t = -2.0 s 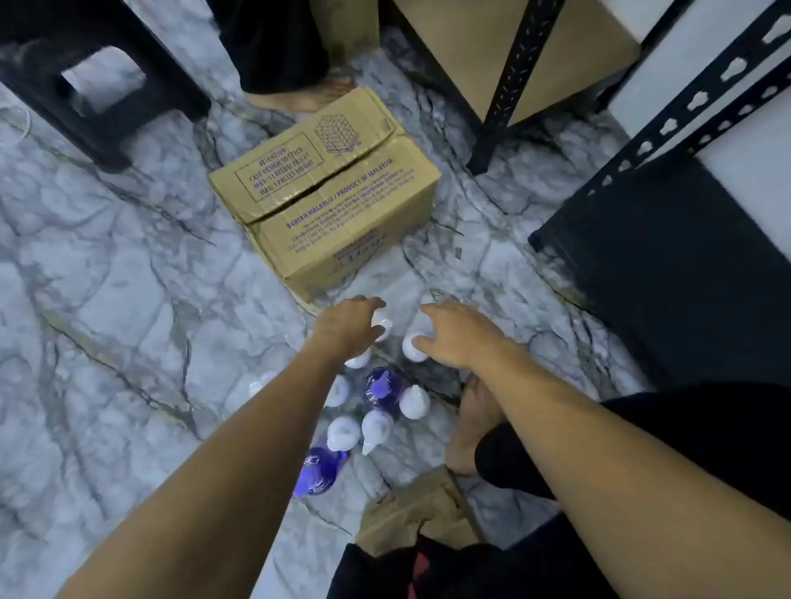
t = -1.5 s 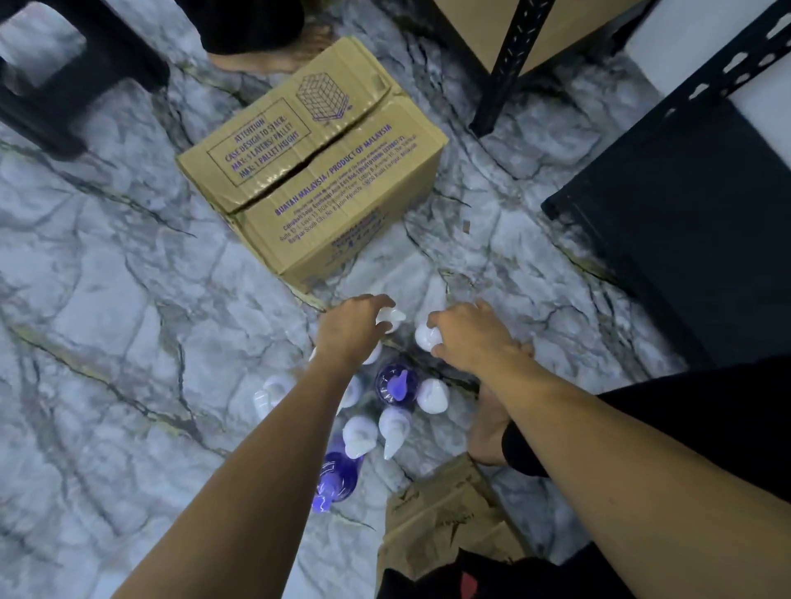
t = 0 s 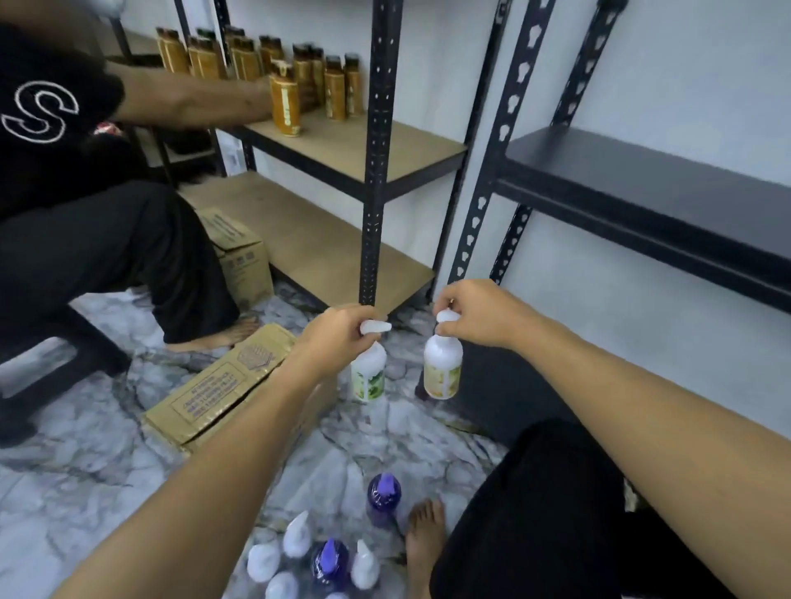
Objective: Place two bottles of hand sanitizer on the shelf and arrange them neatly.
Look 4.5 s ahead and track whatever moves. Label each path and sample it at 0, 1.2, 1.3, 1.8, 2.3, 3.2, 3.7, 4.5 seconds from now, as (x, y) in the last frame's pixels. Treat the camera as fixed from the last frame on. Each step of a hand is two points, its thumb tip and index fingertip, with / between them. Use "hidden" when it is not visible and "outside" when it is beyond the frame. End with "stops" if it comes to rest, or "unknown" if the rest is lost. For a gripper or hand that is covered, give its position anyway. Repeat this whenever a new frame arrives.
white pump bottle with green label: (368, 369) outside outside outside outside outside outside outside
white pump bottle with orange label: (442, 363) outside outside outside outside outside stops
left hand: (375, 331)/(382, 324) outside outside outside outside outside outside outside
right hand: (439, 329)/(440, 321) outside outside outside outside outside outside outside

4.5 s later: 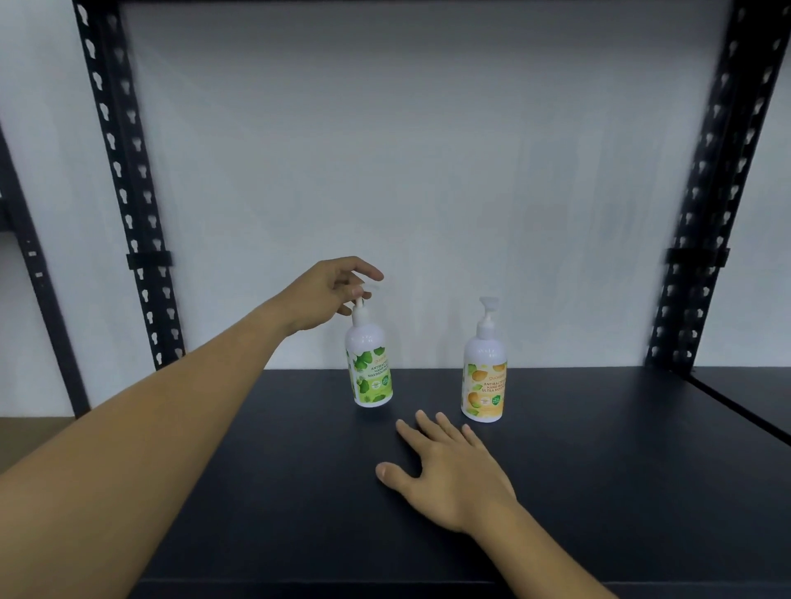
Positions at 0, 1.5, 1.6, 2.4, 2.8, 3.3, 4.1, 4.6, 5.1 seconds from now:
white pump bottle with green label: (368, 359) (373, 370) (374, 371) (381, 372) (379, 375) (360, 434) stops
left hand: (358, 286)/(379, 282) (376, 372)/(358, 331) (377, 372)/(359, 332) (378, 375)/(361, 332) (380, 379)/(357, 333) (220, 527)/(216, 464) unknown
right hand: (382, 463)/(399, 414) (390, 457)/(407, 414) (390, 457)/(407, 414) (390, 457)/(407, 416) (389, 456)/(406, 416) (309, 514)/(338, 456) unknown

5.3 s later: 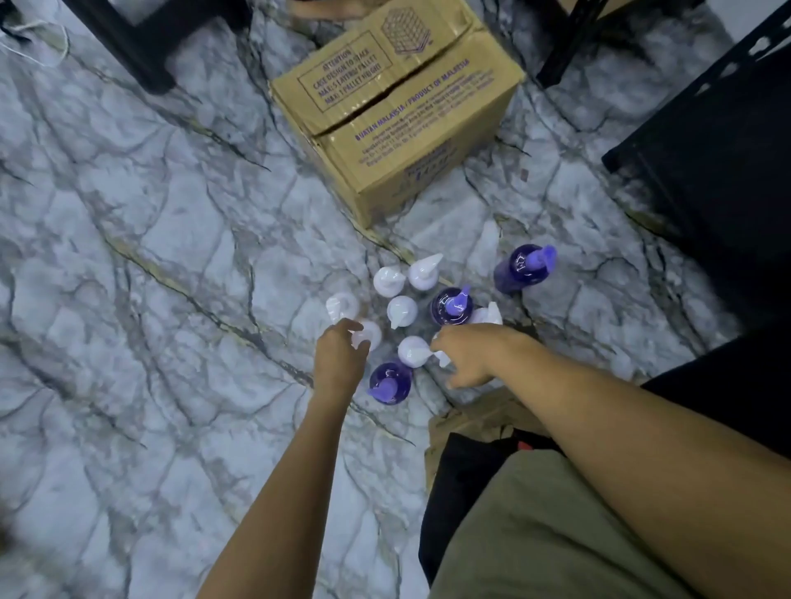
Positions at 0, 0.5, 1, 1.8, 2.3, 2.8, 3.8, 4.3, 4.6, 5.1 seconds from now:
white pump bottle with orange label: (367, 335) (367, 334) (355, 335) (517, 142) hidden hidden hidden hidden hidden hidden
white pump bottle with blue label: (444, 357) (451, 363) (448, 339) outside hidden hidden hidden hidden hidden hidden
left hand: (363, 342)/(360, 330) (363, 342)/(362, 331) (354, 328)/(354, 319) outside unknown
right hand: (450, 383)/(445, 361) (459, 385)/(444, 366) (454, 344)/(428, 331) outside unknown

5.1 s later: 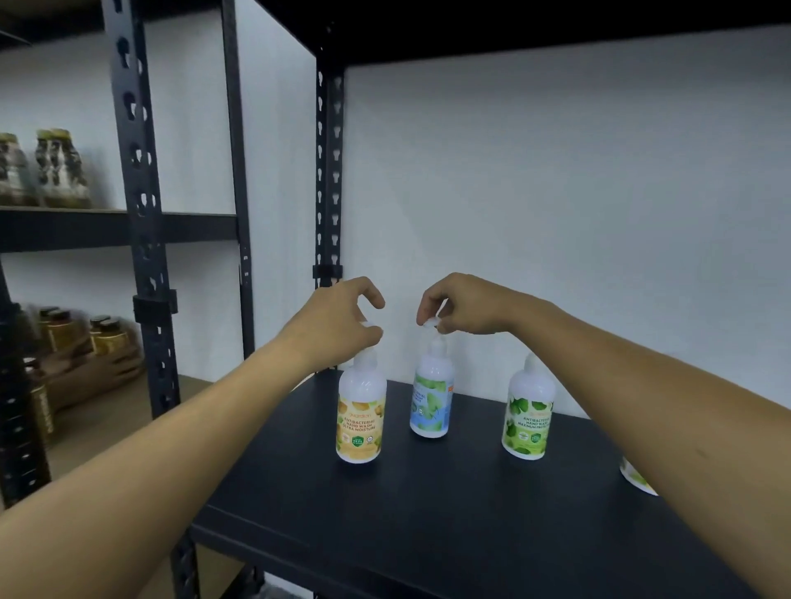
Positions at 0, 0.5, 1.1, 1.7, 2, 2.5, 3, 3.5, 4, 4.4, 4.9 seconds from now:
white pump bottle with orange label: (361, 409) (369, 409) (433, 423) (658, 470) (747, 491) (778, 478) (776, 479) outside outside (770, 474) (745, 458)
white pump bottle with blue label: (433, 389) (431, 392) (447, 398) stops
left hand: (375, 328)/(382, 307) (384, 330)/(392, 307) (455, 324)/(460, 298) (686, 349)/(685, 327) (776, 376)/(772, 354) outside outside (756, 444)/(752, 425) (694, 565)/(644, 499) stops
right hand: (441, 328)/(422, 325) (437, 330)/(421, 330) (592, 335)/(562, 316) outside outside outside outside outside (764, 496)/(783, 439) (745, 481)/(764, 431) (726, 467)/(741, 420)

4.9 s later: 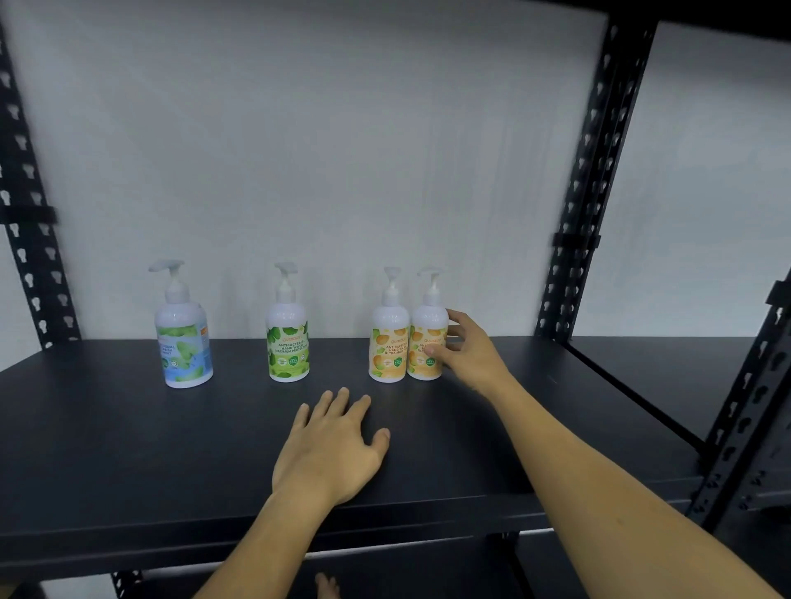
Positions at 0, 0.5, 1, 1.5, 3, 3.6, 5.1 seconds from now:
white pump bottle with blue label: (183, 340) (183, 340) (183, 340) (183, 340) (183, 340) (183, 340) (151, 335)
left hand: (384, 421)/(368, 384) (384, 421)/(368, 384) (385, 374)/(357, 351) (402, 355)/(378, 330) (253, 388)/(247, 368) (134, 385)/(121, 365) (156, 357)/(123, 344)
right hand: (427, 348)/(439, 313) (428, 347)/(436, 312) (425, 352)/(444, 312) (427, 355)/(440, 318) (341, 393)/(354, 340) (206, 427)/(240, 387) (208, 426)/(239, 384)

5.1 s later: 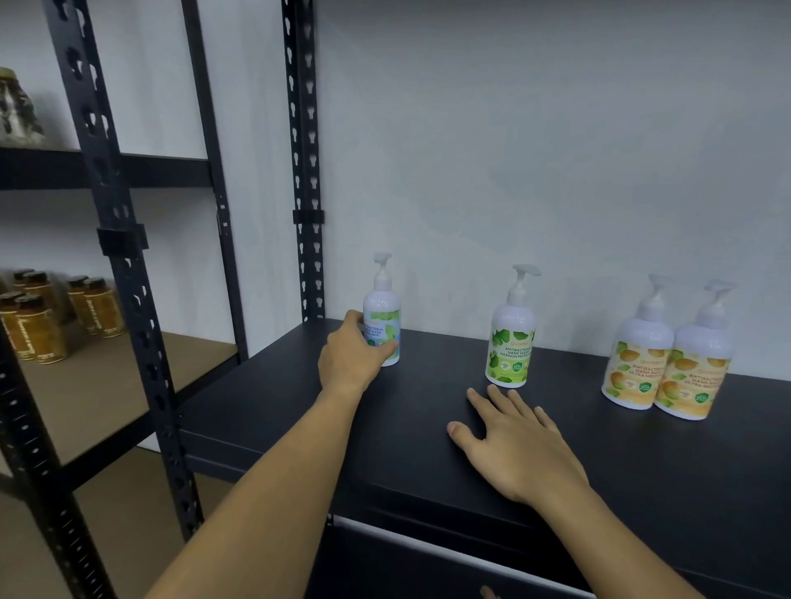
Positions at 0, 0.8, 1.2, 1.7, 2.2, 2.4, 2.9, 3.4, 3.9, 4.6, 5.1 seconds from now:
left hand: (395, 342)/(371, 327) (398, 347)/(354, 320) (350, 377)/(325, 356) (116, 580)/(129, 522) outside outside outside outside outside outside outside
right hand: (454, 417)/(470, 381) (454, 418)/(471, 383) (461, 422)/(482, 394) (228, 547)/(267, 464) outside outside outside outside outside outside outside

